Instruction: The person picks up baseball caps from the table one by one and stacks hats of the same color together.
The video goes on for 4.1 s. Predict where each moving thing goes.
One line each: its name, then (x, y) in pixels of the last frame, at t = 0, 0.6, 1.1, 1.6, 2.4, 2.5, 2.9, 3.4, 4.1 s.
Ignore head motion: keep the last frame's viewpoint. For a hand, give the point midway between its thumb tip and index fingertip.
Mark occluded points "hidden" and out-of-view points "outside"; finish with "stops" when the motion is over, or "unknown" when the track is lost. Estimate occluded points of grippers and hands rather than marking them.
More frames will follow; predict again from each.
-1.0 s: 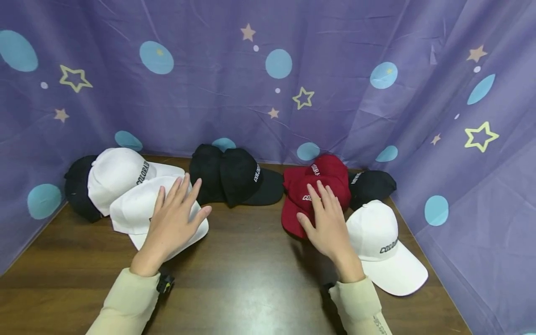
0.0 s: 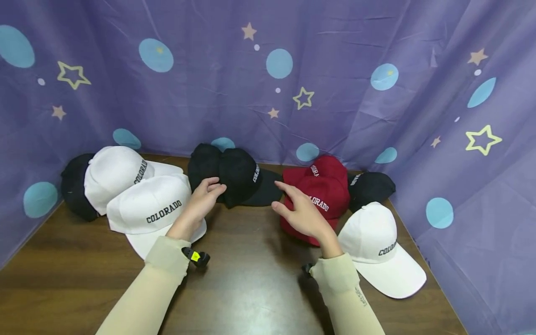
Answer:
black baseball cap: (247, 179) (249, 182) (251, 183) (251, 198) (250, 237) stops
left hand: (215, 181) (227, 186) (231, 179) (232, 181) (228, 209) (230, 206) (228, 196) stops
right hand: (268, 193) (271, 195) (273, 193) (282, 187) (275, 190) (274, 192) (270, 202) (270, 204) (276, 203)

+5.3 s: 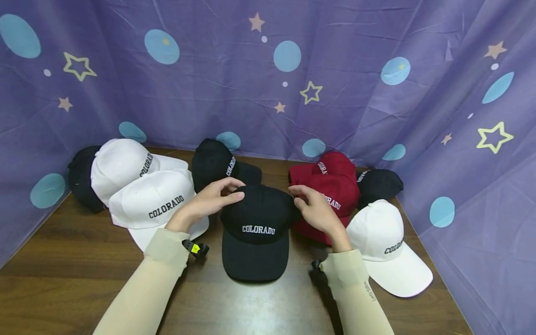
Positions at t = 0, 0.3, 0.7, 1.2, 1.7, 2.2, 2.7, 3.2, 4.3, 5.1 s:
black baseball cap: (221, 165) (221, 165) (221, 165) (221, 165) (229, 172) (229, 173) (219, 167) (214, 152) (251, 219) (254, 243)
left hand: (238, 190) (228, 177) (203, 161) (191, 161) (194, 165) (211, 170) (203, 156) (184, 141) (227, 187) (237, 208)
right hand: (285, 194) (285, 192) (283, 189) (270, 191) (264, 194) (263, 196) (263, 195) (266, 192) (283, 176) (284, 205)

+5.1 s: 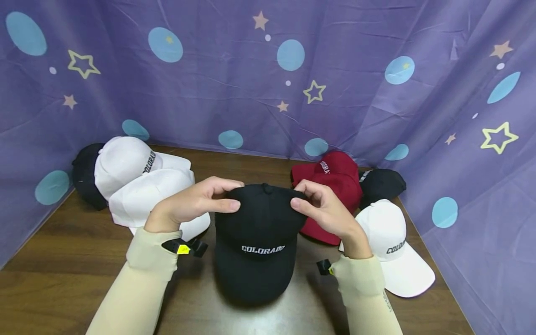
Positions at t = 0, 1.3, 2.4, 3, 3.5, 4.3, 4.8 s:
black baseball cap: (258, 241) (259, 229) (257, 228) stops
left hand: (239, 206) (241, 189) (228, 194) (227, 192) (227, 189) (223, 186) (223, 175)
right hand: (287, 204) (279, 193) (288, 203) (284, 199) (285, 198) (291, 192) (337, 172)

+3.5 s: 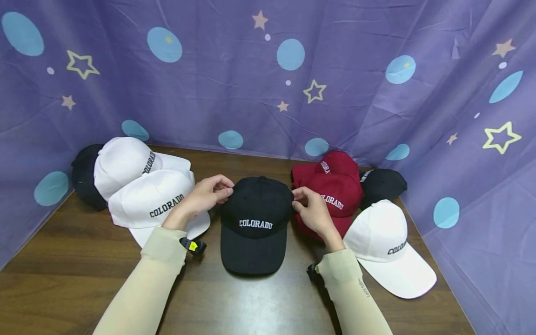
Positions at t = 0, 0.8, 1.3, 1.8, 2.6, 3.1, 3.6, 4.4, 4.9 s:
black baseball cap: (383, 184) (383, 184) (383, 184) (383, 184) (381, 185) (381, 180) (394, 164) (380, 138) (323, 170)
left hand: (227, 189) (223, 187) (223, 175) (237, 177) (262, 192) (265, 196) (259, 189) (239, 173) (232, 169)
right hand: (285, 199) (292, 193) (337, 172) (392, 167) (388, 191) (382, 174) (399, 153) (402, 134) (356, 161)

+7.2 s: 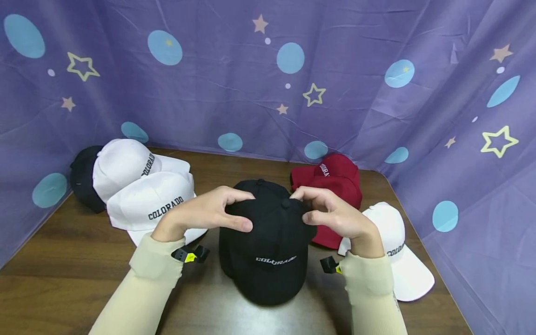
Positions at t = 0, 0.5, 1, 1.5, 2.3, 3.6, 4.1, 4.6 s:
black baseball cap: (270, 248) (261, 245) (262, 235) (258, 229) (255, 229) (257, 224) stops
left hand: (251, 221) (241, 207) (237, 189) (235, 182) (236, 185) (239, 185) (237, 183) (229, 173)
right hand: (290, 215) (288, 210) (286, 199) (278, 194) (276, 195) (279, 192) (284, 188) (285, 190)

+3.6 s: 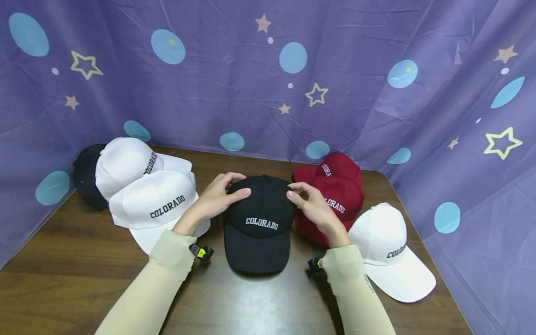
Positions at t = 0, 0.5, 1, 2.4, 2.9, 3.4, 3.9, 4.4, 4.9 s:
black baseball cap: (86, 176) (86, 176) (86, 176) (86, 176) (87, 173) (88, 170) (82, 142) (94, 128) (111, 109)
left hand: (241, 185) (239, 183) (231, 172) (72, 158) unknown
right hand: (281, 191) (286, 188) (286, 190) (277, 202) (264, 212) (264, 213) (266, 213) (269, 210) (275, 204)

